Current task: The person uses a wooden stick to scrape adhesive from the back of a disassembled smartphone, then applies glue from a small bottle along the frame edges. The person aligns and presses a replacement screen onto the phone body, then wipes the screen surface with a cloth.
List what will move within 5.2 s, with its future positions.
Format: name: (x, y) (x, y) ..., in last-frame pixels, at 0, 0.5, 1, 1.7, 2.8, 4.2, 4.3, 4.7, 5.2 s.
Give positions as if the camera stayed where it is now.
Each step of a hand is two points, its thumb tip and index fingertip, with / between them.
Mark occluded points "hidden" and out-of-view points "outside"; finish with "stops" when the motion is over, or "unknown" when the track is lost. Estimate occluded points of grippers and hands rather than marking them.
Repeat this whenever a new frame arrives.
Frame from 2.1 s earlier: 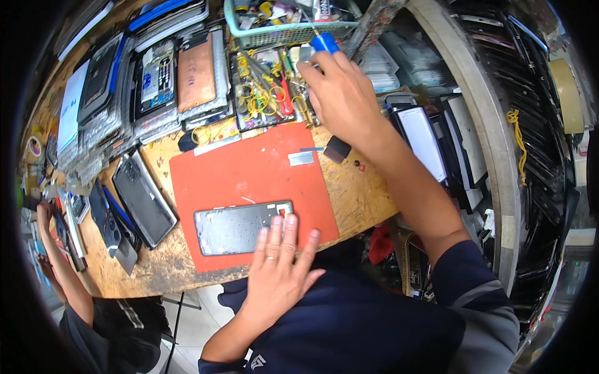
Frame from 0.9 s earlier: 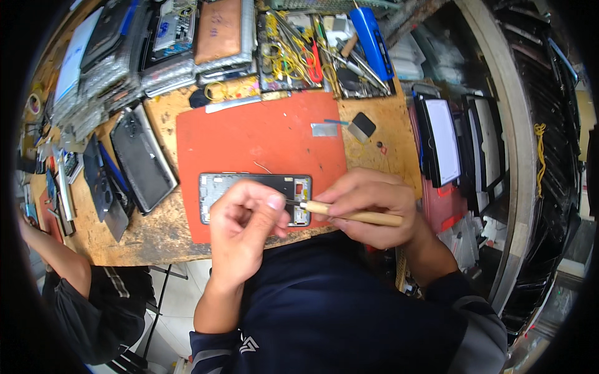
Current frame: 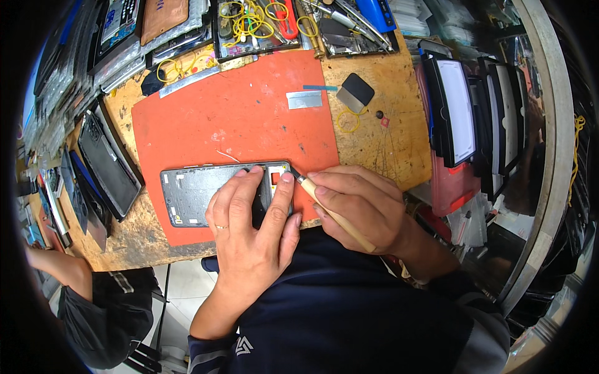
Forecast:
disassembled smartphone frame: (226, 194) (225, 194) (229, 192) (228, 191) (223, 195) (228, 181) (230, 180) (210, 194) (196, 196)
wooden-handled scraper knife: (334, 209) (336, 201) (312, 199) (254, 196) (232, 204) (209, 226) (208, 232) (216, 262) (228, 209)
left hand: (292, 217)/(289, 180) (296, 225)/(292, 185) (289, 240)/(293, 198) (296, 243)/(295, 218) (290, 244)/(293, 218) (278, 234)/(280, 211) (284, 236)/(288, 210) (284, 235)/(287, 194) (262, 288)/(261, 279)
right hand: (317, 206)/(322, 189) (318, 200)/(315, 181) (296, 200)/(284, 179) (249, 197)/(228, 178) (225, 206)/(206, 186) (198, 219)/(201, 213) (198, 226)/(200, 219) (207, 249)/(209, 241) (210, 226)/(220, 224)

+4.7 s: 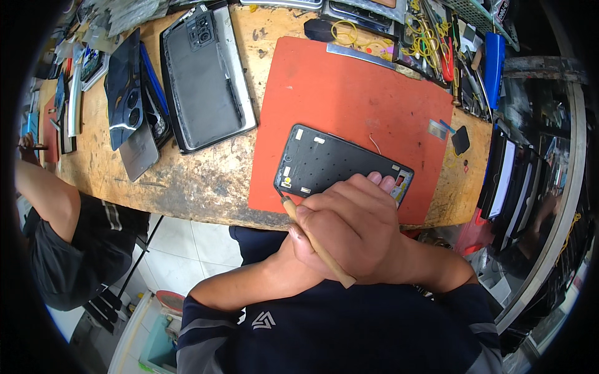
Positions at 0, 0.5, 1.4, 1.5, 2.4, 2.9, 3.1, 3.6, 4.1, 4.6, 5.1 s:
disassembled smartphone frame: (343, 170) (324, 166) (337, 173) (338, 174) (337, 172) (341, 172) (341, 172) (372, 164) (348, 123) (357, 132) (343, 131)
wooden-handled scraper knife: (314, 239) (361, 192) (437, 224) (446, 208) (422, 137) (467, 93) (475, 100) stops
small silver razor blade: (438, 130) (438, 130) (438, 130) (438, 130) (438, 130) (438, 130) (438, 130) (434, 129) (406, 150) stops
left hand: (367, 230)/(387, 196) (338, 275)/(346, 266) (322, 236)/(354, 206) (329, 238)/(361, 209) (352, 239)/(368, 217) (358, 246)/(374, 217) (295, 203)/(297, 122) (338, 208)/(232, 0) (279, 8)/outside (289, 23)/outside (261, 28)/(289, 0)
right hand: (298, 222)/(316, 216) (329, 202)/(339, 202) (422, 224)/(429, 214) (432, 201)/(432, 192) (408, 161)/(407, 158) (464, 115)/(469, 111) (443, 127)/(454, 109) (432, 133)/(434, 120) (405, 149)/(403, 150) (406, 158)/(409, 157) (403, 150)/(406, 157)

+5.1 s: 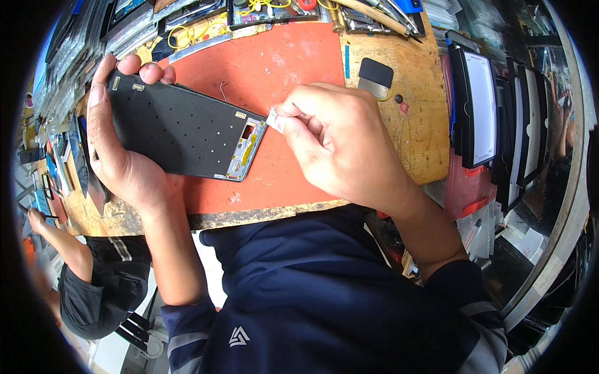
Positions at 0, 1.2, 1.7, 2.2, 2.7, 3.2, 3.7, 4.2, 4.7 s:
left hand: (89, 103)/(115, 57) (101, 96)/(120, 59) (119, 69)/(139, 44) (112, 69)/(130, 42) (101, 94)/(115, 59) (104, 96)/(117, 64) (101, 103)/(112, 65) (104, 106)/(116, 73) (112, 91)/(124, 61)
right hand: (282, 115)/(290, 122) (289, 119)/(280, 109) (288, 117)/(274, 108) (289, 118)/(285, 113) (285, 116)/(286, 119) (283, 114)/(284, 118) (284, 116)/(287, 121) (283, 116)/(284, 120) (285, 124)/(283, 115)

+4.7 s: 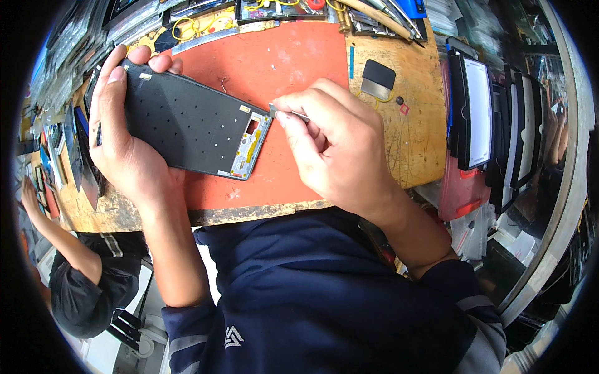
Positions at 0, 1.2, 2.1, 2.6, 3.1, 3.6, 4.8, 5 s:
disassembled smartphone frame: (196, 122) (200, 101) (202, 102) (198, 110) (195, 115) (194, 119) (186, 138) (189, 133)
small silver razor blade: (278, 112) (275, 119) (277, 115) (274, 120) (274, 120) (277, 116) (276, 126) (277, 122)
left hand: (112, 79)/(127, 49) (139, 18)/(157, 2) (135, 20)/outside (123, 36)/(145, 9) (117, 52)/(139, 21) (112, 68)/(131, 32) (99, 106)/(114, 52) (101, 103)/(115, 50)
right hand: (288, 121)/(287, 112) (291, 121)/(283, 114) (288, 118)/(284, 114) (282, 125)/(283, 119) (289, 132)/(284, 122) (288, 117)/(283, 115) (288, 123)/(286, 134) (289, 118)/(288, 128)

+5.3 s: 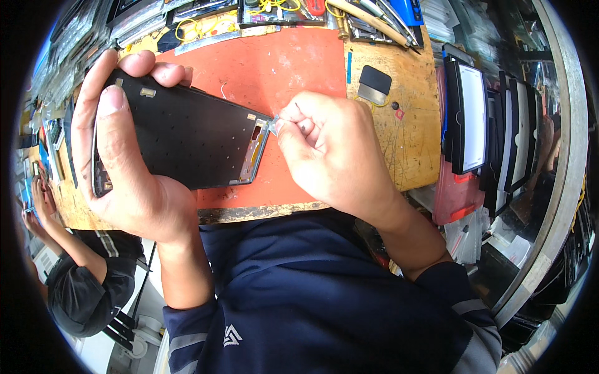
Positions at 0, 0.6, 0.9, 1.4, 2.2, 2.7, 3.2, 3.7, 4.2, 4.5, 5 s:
disassembled smartphone frame: (190, 136) (192, 147) (191, 136) (193, 122) (194, 121) (193, 132) (191, 134) (191, 134) (190, 139) (189, 144) (188, 152)
small silver razor blade: (275, 125) (275, 139) (292, 104) (272, 123) (255, 170) (266, 151) (266, 157) (265, 159) (265, 164) (266, 166) (266, 172)
left hand: (107, 103)/(120, 52) (109, 114)/(115, 66) (106, 97)/(116, 61) (115, 70)/(136, 35) (116, 72)/(136, 35) (110, 90)/(124, 49) (107, 102)/(119, 53) (108, 99)/(119, 53) (106, 113)/(115, 64) (108, 117)/(113, 71) (108, 129)/(110, 82)
right hand: (288, 122)/(287, 132) (287, 132)/(285, 137) (298, 111)/(301, 111) (289, 137)/(281, 121) (268, 178)/(263, 168) (276, 152)/(274, 150) (279, 155)/(280, 162) (277, 158)/(279, 164) (272, 166)/(281, 175) (272, 169)/(283, 179) (274, 175)/(282, 187)

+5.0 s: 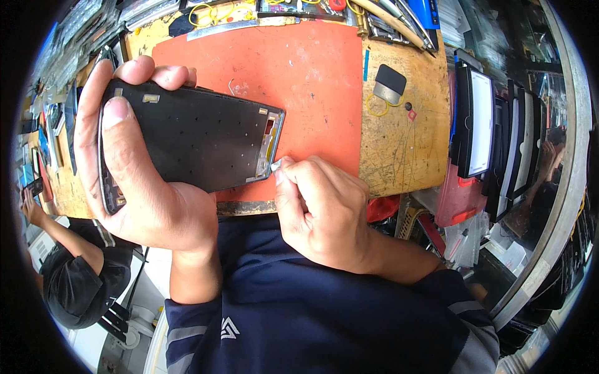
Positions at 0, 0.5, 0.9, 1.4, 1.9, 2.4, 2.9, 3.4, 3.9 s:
small silver razor blade: (276, 165) (280, 156) (278, 157) (278, 157) (274, 166) (273, 165) (272, 170) (272, 175) (300, 152)
left hand: (113, 112)/(117, 62) (113, 106)/(118, 61) (113, 109)/(118, 57) (114, 106)/(118, 55) (110, 110)/(116, 62) (109, 106)/(115, 64) (109, 123)/(108, 77) (107, 132)/(104, 88) (110, 118)/(112, 81)
right hand: (284, 169)/(292, 181) (289, 162)/(290, 160) (287, 162)/(289, 160) (287, 161)/(289, 163) (284, 173)/(287, 172) (283, 169)/(287, 173) (281, 176)/(290, 180) (282, 182)/(289, 184) (299, 159)/(303, 157)

